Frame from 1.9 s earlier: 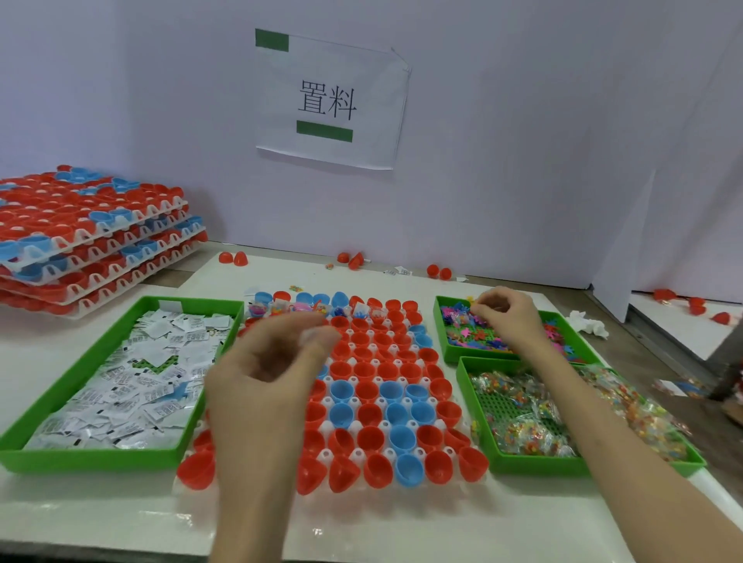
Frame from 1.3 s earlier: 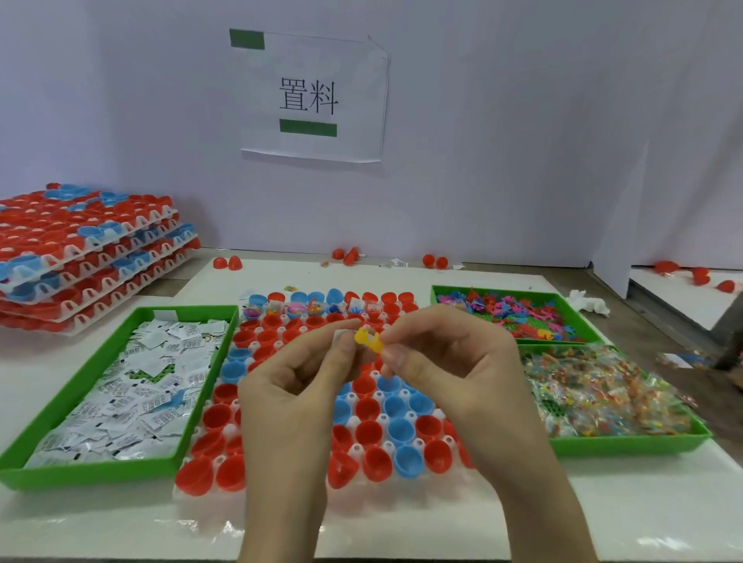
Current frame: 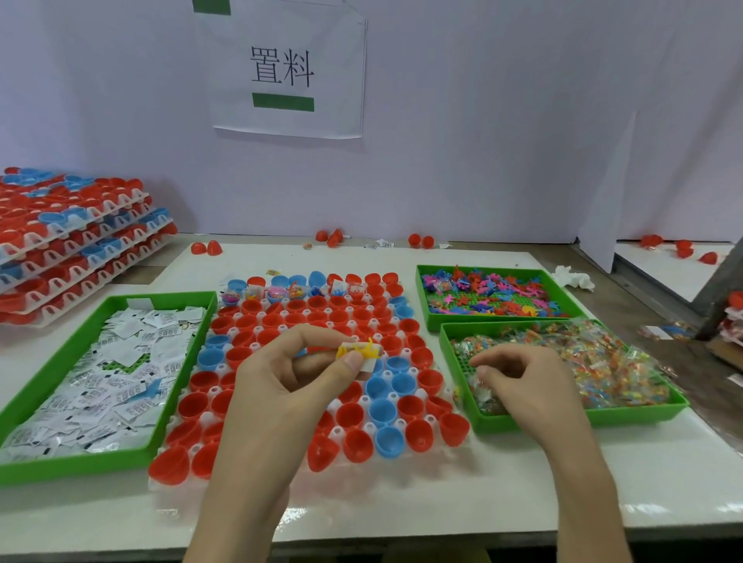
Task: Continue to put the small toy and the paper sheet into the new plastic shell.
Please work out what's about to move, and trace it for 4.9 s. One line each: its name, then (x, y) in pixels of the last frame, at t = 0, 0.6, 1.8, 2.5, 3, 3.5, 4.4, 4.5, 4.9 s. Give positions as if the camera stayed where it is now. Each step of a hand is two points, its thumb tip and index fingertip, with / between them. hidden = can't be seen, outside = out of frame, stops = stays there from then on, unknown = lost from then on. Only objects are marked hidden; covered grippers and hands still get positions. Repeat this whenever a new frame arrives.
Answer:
small yellow toy: (363, 351) (368, 342) (331, 338) (426, 256) (375, 278) (376, 283) (377, 291) stops
folded white paper slip: (358, 354) (363, 337) (343, 340) (433, 248) hidden hidden hidden hidden hidden
small clear toy packet: (477, 380) (370, 315) (349, 346) hidden hidden hidden hidden hidden hidden
left hand: (367, 356)/(365, 342) (366, 352)/(369, 322) (343, 348)/(341, 324) (294, 335)/(305, 313) (280, 331)/(291, 321) (268, 336)/(278, 326) (186, 353)/(195, 340) (178, 364)/(178, 343) (178, 378)/(184, 365)
right hand: (478, 370)/(468, 364) (384, 313)/(383, 298) (356, 330)/(355, 304) (433, 250)/(441, 234) (380, 275)/(368, 266) (377, 285)/(364, 276) (436, 255)/(425, 259) (470, 279)/(464, 280) (485, 290)/(482, 282)

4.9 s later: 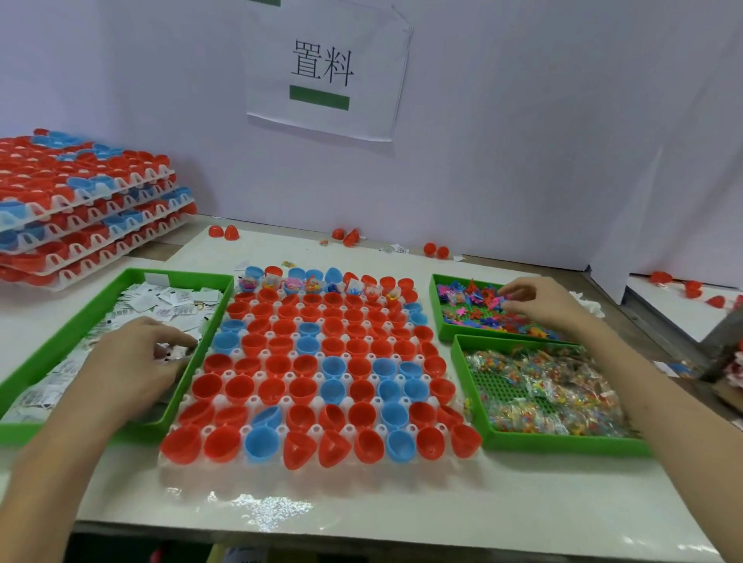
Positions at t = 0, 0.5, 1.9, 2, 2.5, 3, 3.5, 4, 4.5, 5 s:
small yellow toy: hidden hidden (517, 311) (518, 308) (454, 244) (422, 311) (403, 320) (357, 313) (382, 329) (413, 339)
folded white paper slip: hidden (167, 353) (115, 312) (109, 314) (362, 289) (403, 298) (397, 314) (356, 310) (385, 323) (407, 334)
small clear toy packet: hidden hidden hidden hidden hidden hidden hidden (485, 377) (478, 356) (428, 314)
left hand: (191, 357)/(198, 345) (204, 343)/(197, 336) (139, 311)/(135, 298) (134, 312)/(134, 300) (366, 296)/(363, 276) (411, 320)/(394, 279) (409, 328)/(402, 303) (358, 322)/(359, 297) (389, 336)/(381, 301) (420, 351)/(413, 337)
right hand: (499, 307)/(497, 298) (520, 335)/(519, 330) (524, 310)/(520, 304) (519, 309)/(518, 303) (471, 255)/(456, 231) (435, 319)/(432, 300) (452, 315)/(450, 319) (482, 390)/(468, 371) (475, 353)/(492, 327) (435, 325)/(441, 300)

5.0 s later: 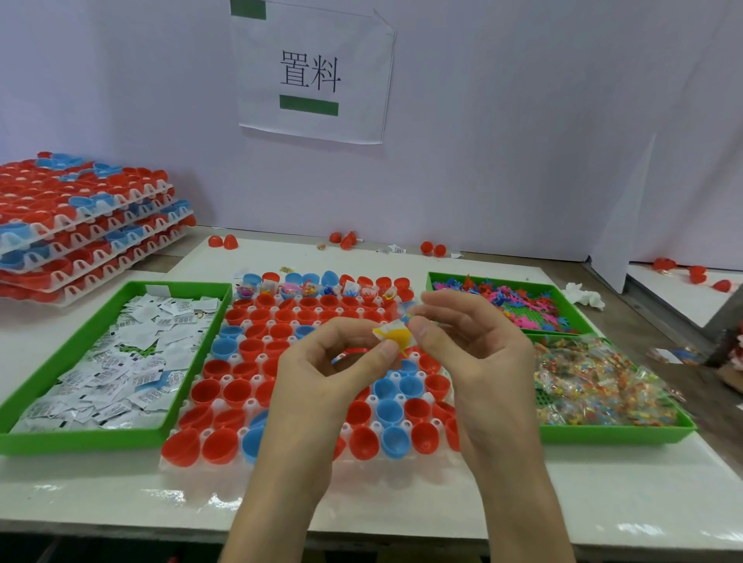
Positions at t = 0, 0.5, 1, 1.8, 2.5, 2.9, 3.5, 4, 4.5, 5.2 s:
small yellow toy: (396, 335) (385, 331) (388, 370) (410, 285) (406, 290) stops
folded white paper slip: (389, 331) (379, 328) (389, 370) (414, 280) hidden hidden hidden hidden hidden hidden
small clear toy packet: (409, 310) (390, 321) hidden hidden hidden hidden hidden hidden hidden hidden
folded white paper slip: hidden hidden hidden hidden hidden hidden (163, 347) (141, 333) (141, 333) (155, 301)
left hand: (400, 346)/(396, 334) (390, 343)/(385, 320) (398, 388)/(391, 372) (294, 325)/(299, 317) (277, 327)/(286, 322) (195, 342)/(206, 329) (166, 361)/(156, 366) (143, 331)/(142, 345) (139, 337)/(135, 339) (160, 304)/(156, 288)
right hand: (415, 320)/(421, 296) (393, 338)/(398, 311) (384, 382)/(381, 364) (412, 282)/(407, 273) (400, 287)/(398, 285) (479, 262)/(471, 257) (494, 311)/(502, 315) (507, 295)/(511, 300) (503, 305)/(515, 313) (451, 262)/(451, 248)

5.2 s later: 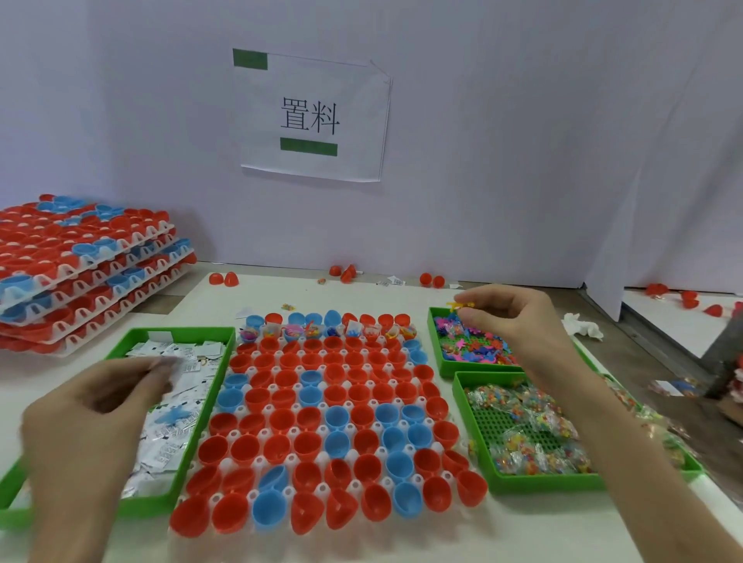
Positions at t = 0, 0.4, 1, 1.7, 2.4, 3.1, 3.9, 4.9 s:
small yellow toy: (461, 305) (422, 360) (418, 408) (439, 419) (435, 428) (425, 417) (234, 340) (239, 357)
folded white paper slip: (166, 366) (400, 361) (408, 407) (432, 416) (428, 422) (425, 408) (230, 343) hidden
small clear toy packet: hidden hidden (482, 406) (491, 404) (433, 416) (426, 397) hidden hidden
left hand: (171, 372)/(166, 350) (402, 368)/(397, 343) (410, 409)/(416, 387) (435, 422)/(439, 402) (432, 432)/(427, 391) (425, 428)/(422, 405) (232, 331)/(234, 330) (248, 359)/(254, 343)
right hand: (456, 312)/(456, 298) (439, 366)/(436, 344) (486, 414)/(477, 399) (496, 402)/(503, 394) (435, 417)/(431, 405) (422, 421)/(425, 388) (453, 385)/(448, 368) (471, 387)/(463, 377)

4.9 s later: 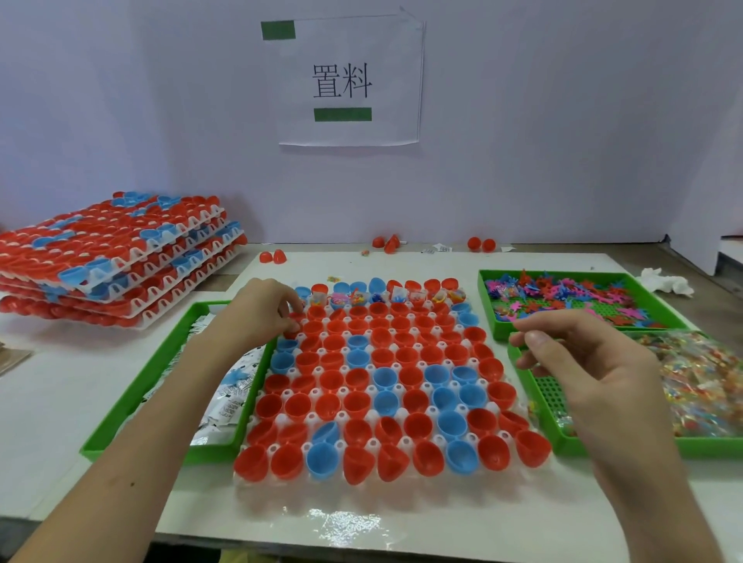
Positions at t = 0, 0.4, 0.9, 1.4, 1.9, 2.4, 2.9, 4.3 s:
small blue toy: (234, 376) (234, 376) (273, 370) (325, 362) (397, 350) (405, 346) (419, 346) (447, 348)
folded white paper slip: hidden hidden hidden (257, 322) (400, 330) (399, 322) (420, 329) (450, 350)
left hand: (297, 325)/(302, 310) (249, 346)/(252, 339) (238, 365)/(232, 366) (263, 328)/(245, 327) (398, 349)/(398, 341) (407, 337)/(404, 353) (429, 359)/(425, 345) (457, 355)/(453, 333)
right hand: (527, 338)/(517, 325) (546, 336)/(536, 324) (547, 338)/(533, 326) (561, 336)/(550, 324) (561, 305)/(557, 304) (557, 302)/(551, 302) (515, 307)/(512, 300) (465, 333)/(456, 321)

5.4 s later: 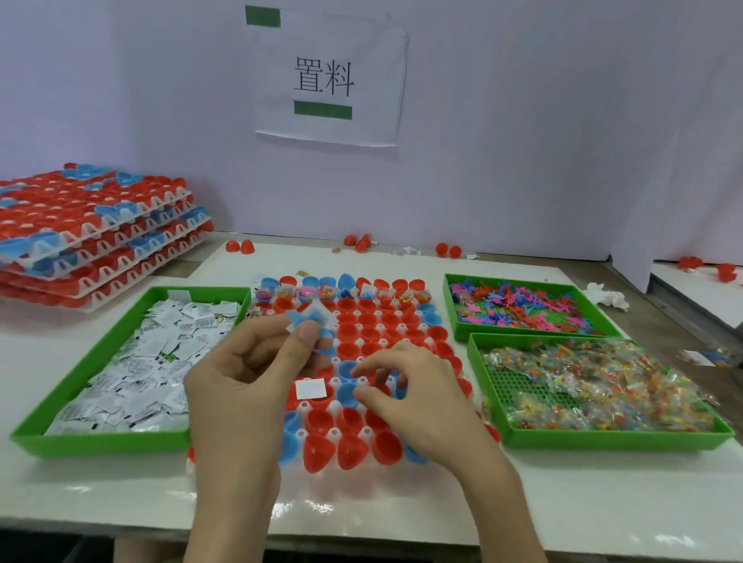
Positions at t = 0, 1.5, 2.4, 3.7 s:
small blue toy: (308, 319) (216, 308) (374, 343) (398, 361)
folded white paper slip: (315, 316) (231, 302) (382, 341) (403, 361)
left hand: (311, 325)/(307, 317) (219, 307)/(212, 309) (383, 351)/(374, 334) (412, 380)/(405, 369)
right hand: (351, 384)/(349, 370) (458, 329)/(449, 316) (531, 376)/(523, 365) (408, 373)/(408, 350)

